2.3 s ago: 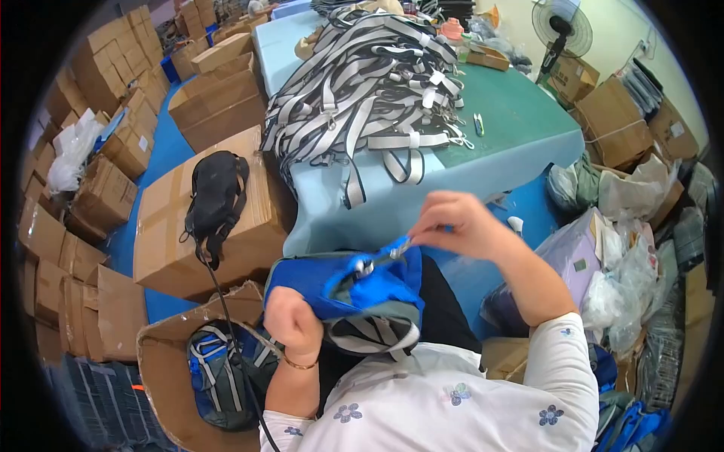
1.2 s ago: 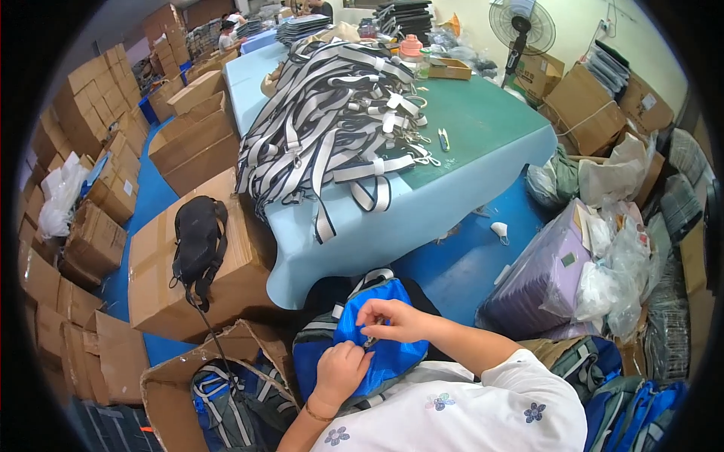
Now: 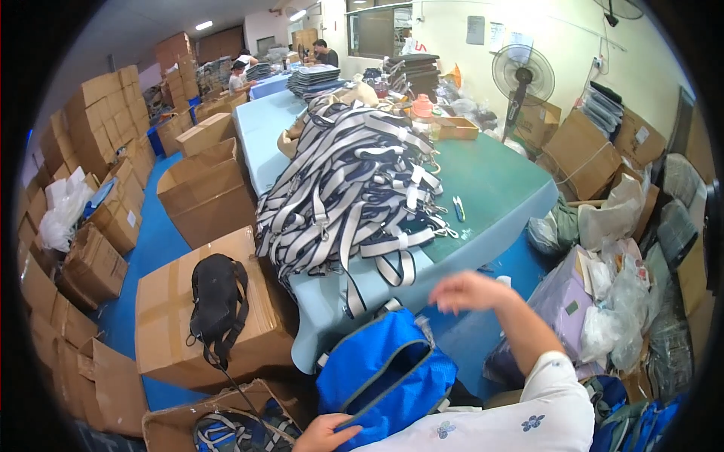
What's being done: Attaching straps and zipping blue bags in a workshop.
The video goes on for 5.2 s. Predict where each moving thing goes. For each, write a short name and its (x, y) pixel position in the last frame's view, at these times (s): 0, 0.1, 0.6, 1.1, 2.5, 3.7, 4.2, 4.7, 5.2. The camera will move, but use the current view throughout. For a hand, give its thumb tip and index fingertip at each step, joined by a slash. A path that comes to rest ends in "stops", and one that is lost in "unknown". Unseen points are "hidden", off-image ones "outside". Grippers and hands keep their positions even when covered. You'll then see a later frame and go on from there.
blue and grey bag: (385, 376) (383, 373) (362, 374) (358, 385) (350, 394) (369, 398) (359, 395) (362, 393) (366, 392)
grey strap with metal hooks: hidden hidden (386, 128) (389, 116) (386, 444) (364, 423) (393, 418) stops
left hand: (360, 430)/(361, 424) (370, 430)/(370, 423) (373, 422)/(374, 414) (375, 412)/(355, 383) (388, 451)/(395, 442) (354, 421)/(351, 426) (406, 424)/(396, 417) (346, 428)/(346, 425) (357, 429)/(350, 423)
right hand: (439, 305)/(431, 302) (422, 219)/(417, 215) (390, 132)/(397, 127) (382, 122)/(378, 112) (405, 422)/(390, 419) (410, 389)/(396, 386) (368, 421)/(364, 411) (366, 396)/(360, 406) (372, 406)/(361, 408)

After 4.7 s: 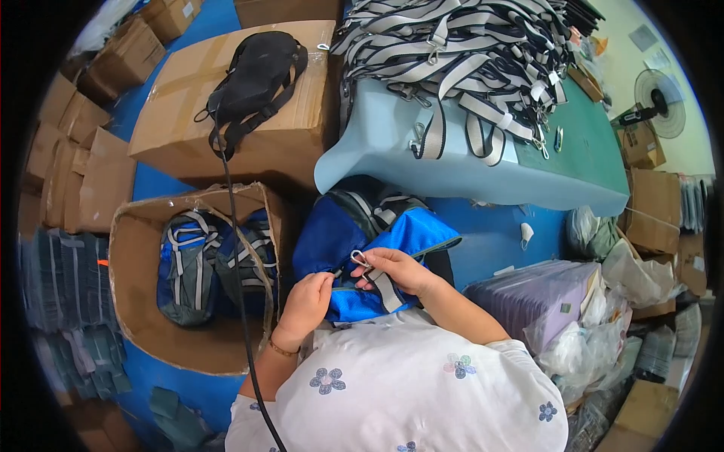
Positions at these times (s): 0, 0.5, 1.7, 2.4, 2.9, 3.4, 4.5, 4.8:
blue and grey bag: (368, 249) (370, 249) (390, 253) (384, 238) (387, 241) (392, 248) (356, 249) (344, 249)
grey strap with metal hooks: (382, 285) (381, 291) (349, 237) (372, 261) (381, 260) (385, 248) (276, 253) (271, 262)
left hand: (330, 281)/(330, 276) (337, 286)/(333, 275) (343, 268)/(341, 258) (359, 275)/(355, 258) (368, 276)/(373, 259) (373, 266)/(366, 241) (263, 260)/(272, 250) (259, 269)/(267, 255)
right hand: (370, 254)/(357, 262) (369, 269)/(356, 264) (348, 227)/(339, 218) (377, 272)/(373, 257) (383, 272)/(382, 253) (392, 255)/(392, 240) (412, 257)/(425, 235) (384, 243)/(388, 232)

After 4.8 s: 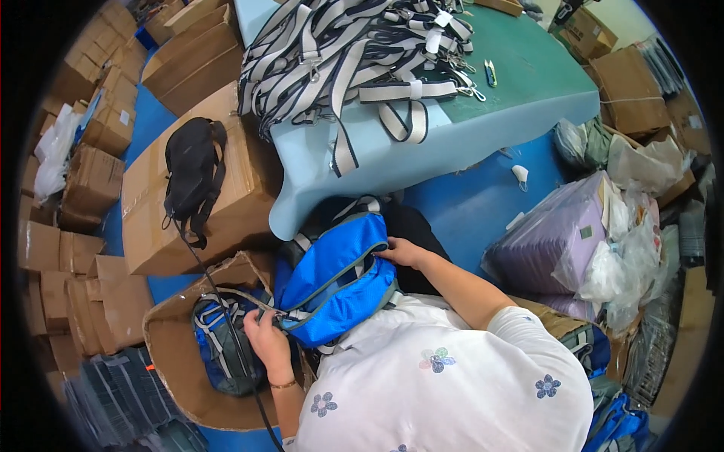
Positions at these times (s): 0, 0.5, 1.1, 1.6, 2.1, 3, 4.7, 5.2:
blue and grey bag: (336, 277) (345, 269) (325, 278) (321, 279) (315, 281) (375, 258) outside outside
grey strap with metal hooks: (275, 315) (305, 299) hidden hidden hidden hidden hidden hidden
left hand: (267, 325)/(269, 311) (346, 321)/(346, 307) (394, 298)/(394, 275) (368, 290)/(368, 268) (336, 279)/(344, 265) (294, 288)/(309, 276) (329, 274)/(334, 264) (314, 284)/(316, 274)
right hand: (374, 254)/(376, 241) (379, 262)/(377, 258) (397, 294)/(399, 291) (380, 288)/(380, 275) (381, 288)/(380, 264) (368, 295)/(358, 270) (583, 418)/(582, 429) (611, 356)/(626, 343)

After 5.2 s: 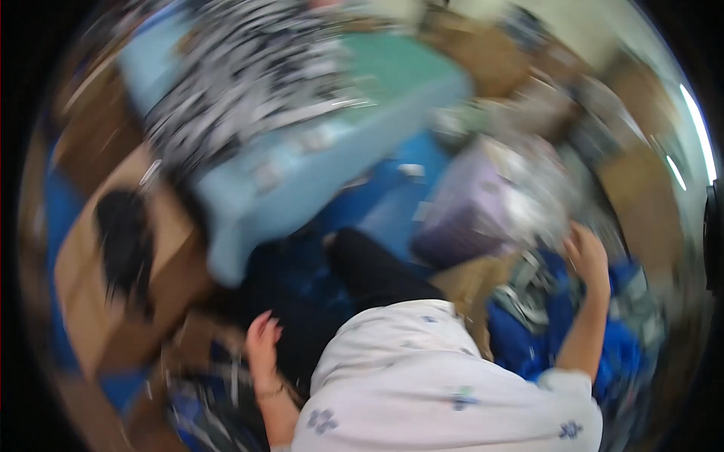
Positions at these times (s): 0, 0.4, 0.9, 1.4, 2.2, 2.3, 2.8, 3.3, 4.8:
blue and grey bag: (237, 392) (237, 392) (256, 377) (270, 387) (227, 449) (231, 440) (270, 401) (276, 328) (409, 221)
left hand: (271, 322)/(268, 313) (248, 396)/(246, 392) (279, 394)/(270, 394) (299, 385)/(278, 385) outside outside (308, 427)/(310, 414) (249, 397)/(225, 369) (398, 291)/(365, 246)
right hand: (564, 246)/(569, 230) (421, 272)/(420, 272) (391, 273)/(389, 272) (393, 287)/(393, 284) (329, 310)/(326, 309) (310, 334)/(302, 333) (305, 359)/(260, 360) (330, 281)/(316, 266) (433, 201)/(422, 203)

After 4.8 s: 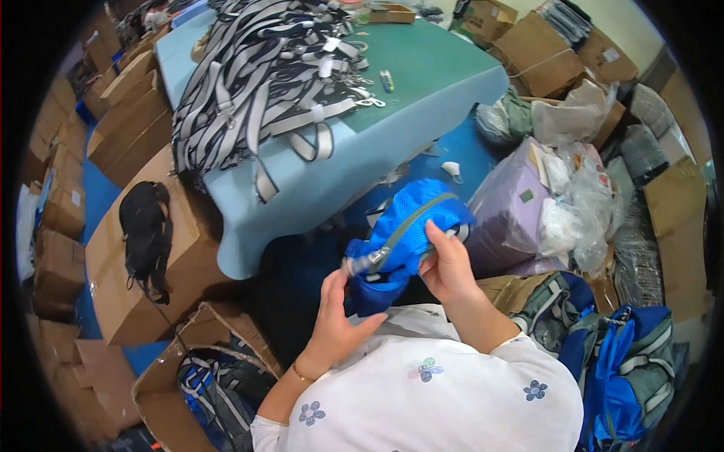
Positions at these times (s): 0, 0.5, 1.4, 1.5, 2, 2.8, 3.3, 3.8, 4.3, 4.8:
blue and grey bag: (405, 243) (356, 243) (330, 292) (333, 289) (330, 286) (317, 266) (318, 268) (311, 276) (316, 290) (312, 300)
grey strap with metal hooks: hidden hidden hidden hidden hidden (296, 5) (290, 14) outside (280, 4) (341, 192)
left hand: (382, 316)/(352, 267) (347, 295)/(336, 283) (307, 337)/(292, 320) (325, 333)/(308, 312) (318, 328)/(313, 317) (305, 306)/(306, 303) (313, 305)/(310, 294) (314, 306)/(303, 291) (313, 290)/(253, 267) (311, 289)/(301, 282)
right hand: (436, 223)/(425, 222) (382, 274)/(387, 259) (372, 216)/(367, 218) (370, 221)/(366, 221) (341, 174)/(334, 161) (318, 6)/outside (310, 8)/outside outside outside (282, 279)/(235, 140)

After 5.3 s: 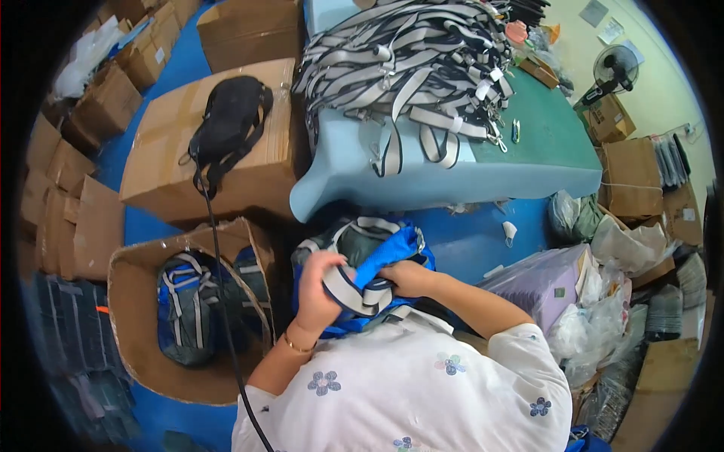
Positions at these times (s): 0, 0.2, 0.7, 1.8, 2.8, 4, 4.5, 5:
blue and grey bag: (362, 269) (354, 262) (334, 265) (325, 265) (361, 288) (356, 283) (358, 279) (358, 277)
grey strap with metal hooks: (356, 294) (358, 302) (346, 258) (361, 239) (391, 266) (354, 291) (343, 297) (346, 300)
left hand: (347, 278)/(341, 263) (356, 310)/(370, 295) (353, 290)/(361, 281) (343, 292)/(335, 272) (346, 253)/(354, 246) (332, 322)/(338, 309) (326, 306)/(326, 295) (330, 311)/(330, 302)
right hand: (390, 289)/(373, 280) (363, 257)/(355, 244) (385, 253)/(381, 247) (369, 244)/(362, 218) (387, 284)/(395, 240) (347, 299)/(346, 287) (349, 305)/(341, 291) (352, 305)/(348, 294)

